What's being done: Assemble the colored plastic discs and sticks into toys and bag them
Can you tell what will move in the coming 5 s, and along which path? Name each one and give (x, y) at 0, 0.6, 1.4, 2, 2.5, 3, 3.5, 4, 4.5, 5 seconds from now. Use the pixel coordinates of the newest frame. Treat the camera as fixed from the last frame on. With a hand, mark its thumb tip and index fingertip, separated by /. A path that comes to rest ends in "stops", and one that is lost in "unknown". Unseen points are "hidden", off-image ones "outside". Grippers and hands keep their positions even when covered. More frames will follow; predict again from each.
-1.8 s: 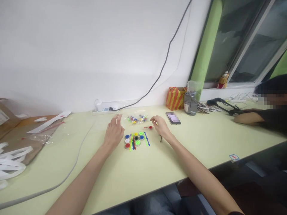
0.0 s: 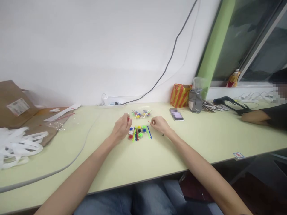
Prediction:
red plastic disc: (129, 119) (127, 119) (140, 122) (144, 127) (146, 133) stops
red plastic stick: (150, 122) (153, 131) (151, 132) (150, 133) hidden hidden hidden hidden (146, 127) (148, 128)
left hand: (131, 119)/(130, 120) (130, 119)/(129, 121) (140, 124)/(140, 121) (133, 123)/(139, 116) (133, 123)/(140, 116) (131, 123)/(138, 114) (131, 123)/(140, 115) (132, 124)/(141, 116) (130, 123)/(138, 116) (132, 123)/(140, 117)
right hand: (151, 123)/(152, 125) (154, 131)/(153, 132) (140, 123)/(139, 124) (146, 128)/(146, 128) (147, 134)/(147, 134) (148, 132)/(146, 135) (149, 131)/(147, 135) (147, 134)/(148, 134) (146, 134)/(146, 135) (159, 119)/(157, 120)

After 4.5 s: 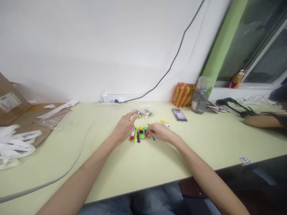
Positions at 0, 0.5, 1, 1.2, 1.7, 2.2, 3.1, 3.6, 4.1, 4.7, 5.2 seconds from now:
yellow plastic disc: (163, 121) (161, 118) (146, 120) (144, 123) (142, 127) (129, 122) (135, 124) (135, 124) (135, 124) (139, 124) (144, 122)
yellow plastic stick: (166, 122) (161, 119) (148, 118) (147, 120) (143, 126) (152, 121) (153, 131) (150, 129) stops
left hand: (131, 124)/(141, 116) (133, 124)/(143, 118) (148, 128)/(147, 122) (149, 131)/(144, 128) (142, 131)/(141, 134) (131, 124)/(131, 124) (136, 126)/(135, 126) (136, 126)/(135, 126) (136, 126)/(135, 126) (140, 127)/(139, 126) (144, 130)/(142, 125)
right hand: (148, 136)/(148, 136) (162, 120)/(160, 121) (148, 122)/(147, 122) (144, 126)/(146, 126) (142, 127)/(144, 130) (150, 120)/(153, 123) (150, 124)/(152, 128) (152, 121)/(152, 127) (152, 128)/(151, 129) (148, 124)/(147, 126) (146, 123)/(145, 124)

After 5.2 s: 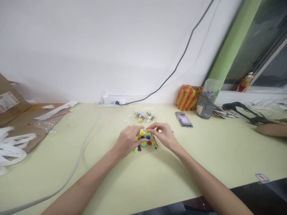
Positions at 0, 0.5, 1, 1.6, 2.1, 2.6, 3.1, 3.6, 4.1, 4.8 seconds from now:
yellow plastic disc: (146, 130) (157, 131) stops
white plastic disc: (171, 135) (171, 135) (171, 135) (171, 134) (175, 120) (147, 132) (145, 132) (150, 132) (139, 131) (142, 132)
white plastic stick: hidden hidden hidden (174, 138) (174, 124) (147, 126) (148, 131) (154, 129) (157, 137) (154, 137)
left hand: (146, 137)/(144, 131) (137, 131)/(142, 124) (136, 131)/(141, 124) (137, 132)/(143, 125) (139, 132)/(145, 127) (148, 135)/(150, 131) (147, 136)/(144, 138) (146, 136)/(147, 141) (143, 131)/(142, 129) (145, 135)/(144, 131)
right hand: (148, 129)/(147, 131) (157, 130)/(155, 131) (164, 128)/(163, 127) (170, 137)/(169, 135) (170, 119)/(170, 120) (150, 130)/(151, 130) (146, 132)/(145, 134) (152, 135)/(152, 134) (154, 127)/(157, 132) (151, 128)/(153, 135)

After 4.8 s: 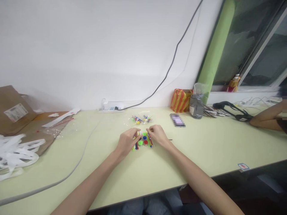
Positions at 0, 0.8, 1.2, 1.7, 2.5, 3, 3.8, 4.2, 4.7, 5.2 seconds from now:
white plastic disc: (139, 133) (140, 135) (158, 137) (157, 139) (153, 136) stops
black plastic disc: hidden hidden hidden hidden (164, 135) (151, 122) (138, 135) (138, 124) (137, 129) (137, 131)
black plastic stick: (170, 140) (170, 140) (170, 140) (165, 138) (160, 136) (152, 122) (152, 131) (148, 128) (149, 136) (149, 138)
left hand: (141, 135)/(141, 132) (142, 137)/(142, 136) (138, 135)/(143, 126) (137, 135)/(142, 126) (137, 135)/(143, 127) (141, 134)/(144, 128) (140, 135)/(140, 138) (138, 131)/(140, 127) (138, 132)/(138, 129) (137, 132)/(137, 129)
right hand: (147, 129)/(149, 136) (141, 135)/(141, 135) (159, 140)/(159, 139) (159, 143)/(159, 141) (164, 139)/(163, 135) (152, 122)/(150, 123) (149, 126)/(151, 133) (148, 123)/(146, 126) (146, 130)/(150, 136) (145, 131)/(149, 136)

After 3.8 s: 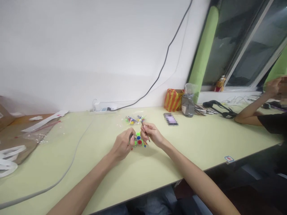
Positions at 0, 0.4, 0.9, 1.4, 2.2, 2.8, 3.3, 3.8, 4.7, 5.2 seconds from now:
black plastic disc: (132, 136) (132, 125) (131, 130) (131, 131) (142, 125) (151, 139) stops
black plastic stick: (146, 131) (142, 129) (144, 137) (144, 139) (144, 142) stops
clear plastic bag: (130, 120) (130, 120) (130, 120) (130, 120) (130, 120) (130, 120) (130, 120) (128, 121) (125, 119) (123, 116)
left hand: (134, 136)/(135, 139) (132, 132)/(134, 128) (132, 132)/(132, 130) (132, 133)/(131, 130) (137, 138)/(139, 128) (115, 132)/(116, 127) (113, 133)/(114, 129) (110, 135)/(110, 129) (103, 135)/(105, 126) (111, 136)/(116, 127)
right hand: (143, 126)/(145, 133) (142, 123)/(140, 127) (140, 130)/(144, 136) (140, 131)/(144, 136) (142, 126)/(143, 126) (151, 142)/(151, 139) (147, 127)/(149, 130) (132, 125)/(128, 117) (133, 117)/(124, 118) (131, 115)/(124, 119)

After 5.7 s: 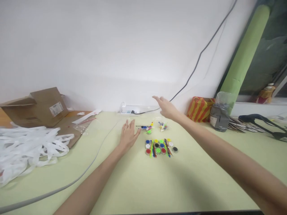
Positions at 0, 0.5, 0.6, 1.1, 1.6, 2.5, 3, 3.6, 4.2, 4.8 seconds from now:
clear plastic bag: (153, 106) (150, 125) (152, 123) (144, 116) (121, 122) (116, 123) stops
green plastic disc with stick: (149, 133) (149, 133) (149, 133) (149, 133) (149, 133) (149, 131) (154, 129) (156, 131) (153, 134) (155, 140)
left hand: (140, 129)/(136, 121) (144, 126)/(145, 123) (148, 130)/(146, 125) (137, 126)/(136, 123) (126, 127)/(129, 119) (131, 132)/(131, 126) (131, 131)/(131, 127) (131, 131)/(131, 126) (152, 137)/(154, 130) (154, 142)/(152, 143)
right hand: (163, 111)/(153, 99) (156, 135)/(158, 124) (159, 132)/(162, 122) (164, 129)/(168, 121) (163, 135)/(160, 124) (150, 132)/(147, 130) (158, 130)/(155, 129) (160, 128)/(152, 129) (153, 139)/(154, 132) (158, 140)/(157, 142)

